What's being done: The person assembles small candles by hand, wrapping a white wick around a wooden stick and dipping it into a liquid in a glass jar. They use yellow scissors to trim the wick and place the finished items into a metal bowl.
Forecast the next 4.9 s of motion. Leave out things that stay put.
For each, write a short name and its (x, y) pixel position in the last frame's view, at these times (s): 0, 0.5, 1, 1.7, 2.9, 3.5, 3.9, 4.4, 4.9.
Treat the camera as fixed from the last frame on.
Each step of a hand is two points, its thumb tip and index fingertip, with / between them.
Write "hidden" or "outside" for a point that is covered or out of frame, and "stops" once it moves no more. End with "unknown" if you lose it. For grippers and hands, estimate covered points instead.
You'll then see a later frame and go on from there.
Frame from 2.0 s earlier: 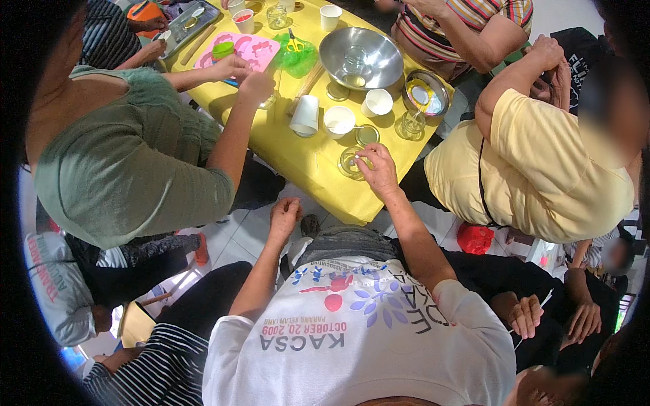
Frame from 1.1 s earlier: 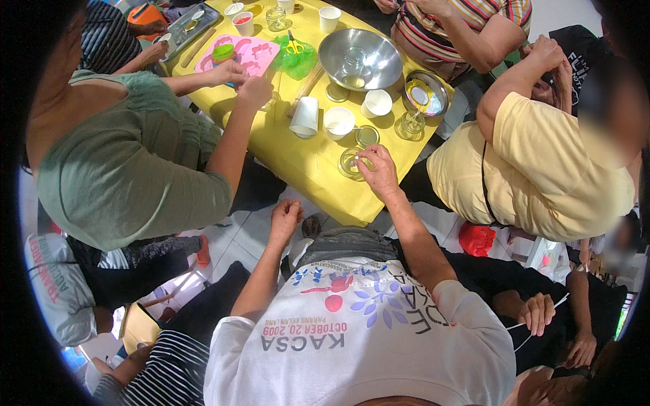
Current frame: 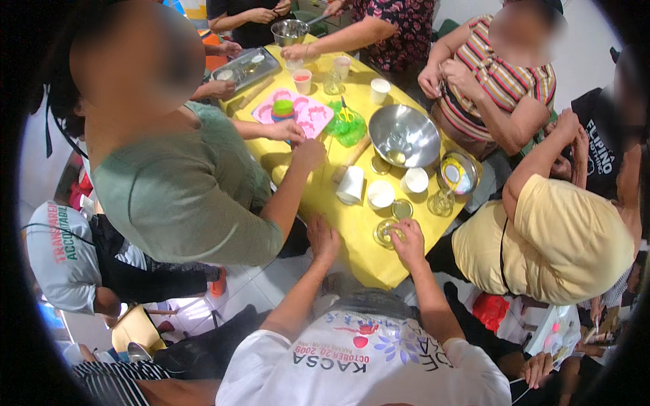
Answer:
left hand: (333, 230)/(323, 215) (337, 213)/(318, 204) (338, 214)/(317, 199) (354, 241)/(347, 217) (377, 252)/(374, 227) stops

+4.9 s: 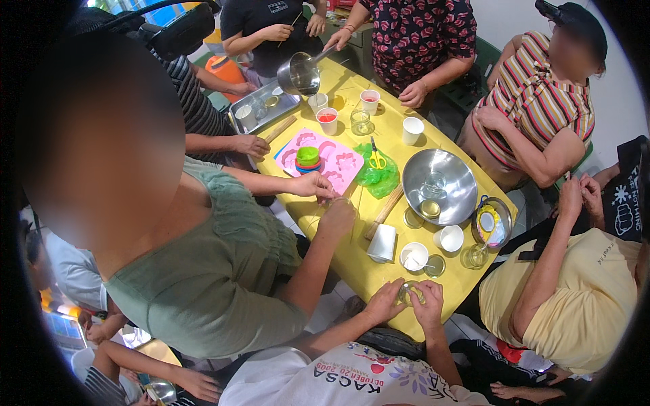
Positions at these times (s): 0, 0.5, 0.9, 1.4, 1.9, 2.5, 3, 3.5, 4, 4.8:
left hand: (404, 305)/(401, 279) (403, 304)/(401, 279) (403, 303)/(401, 279) (403, 305)/(401, 279) (404, 306)/(401, 279) (407, 307)/(402, 278) (406, 304)/(399, 276) (407, 304)/(399, 272) (380, 307)/(375, 291) (380, 342)/(378, 334)
right hand: (413, 294)/(416, 285) (412, 293)/(416, 286) (412, 293)/(415, 285) (413, 294)/(416, 286) (413, 294)/(416, 285) (413, 295)/(416, 285) (412, 294)/(414, 283) (414, 293)/(420, 278) (434, 291)/(433, 284) (455, 347)/(456, 349)

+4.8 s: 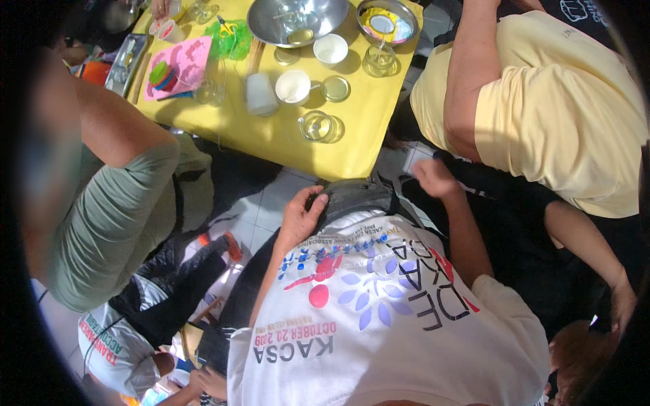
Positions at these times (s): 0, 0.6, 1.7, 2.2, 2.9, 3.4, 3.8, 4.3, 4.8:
left hand: (324, 197)/(319, 190) (329, 201)/(322, 190) (334, 244)/(331, 236) (307, 270)/(308, 260) (309, 224)/(310, 212) (385, 218)/(385, 207) (372, 213)/(370, 211) (360, 209)/(355, 207) (361, 206)/(358, 204)
right hand: (412, 169)/(416, 172) (425, 252)/(422, 252) (430, 239)/(430, 235) (428, 227)/(431, 224) (380, 202)/(376, 194) (439, 214)/(439, 215) (437, 239)/(426, 228) (429, 255)/(425, 247) (440, 243)/(437, 241)

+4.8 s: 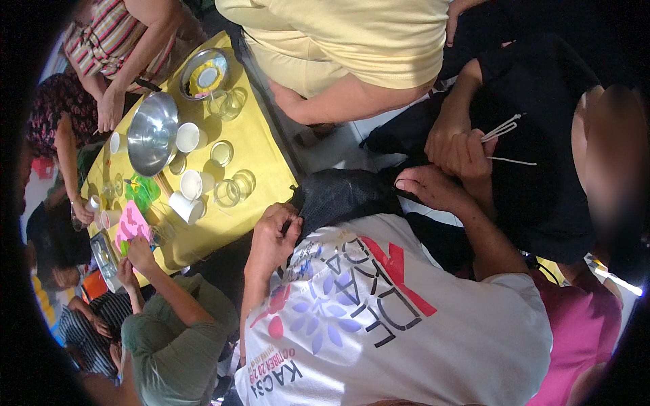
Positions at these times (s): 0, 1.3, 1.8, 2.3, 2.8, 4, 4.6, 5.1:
black phone in rugged case: hidden hidden hidden hidden (349, 207) (259, 243) (245, 250) (234, 230)
left hand: (297, 222)/(294, 222) (332, 200)/(326, 194) (302, 209)/(306, 213) (293, 230)/(290, 230) (334, 226)/(336, 195) (250, 232)/(242, 208) (226, 240)/(228, 220) (191, 229)/(212, 193)
right hand: (398, 185)/(398, 184) (326, 195)/(316, 191) (346, 204)/(333, 188) (363, 229)/(353, 224) (368, 222)/(367, 213) (331, 211)/(329, 194) (336, 174)/(341, 165) (366, 164)/(363, 147)

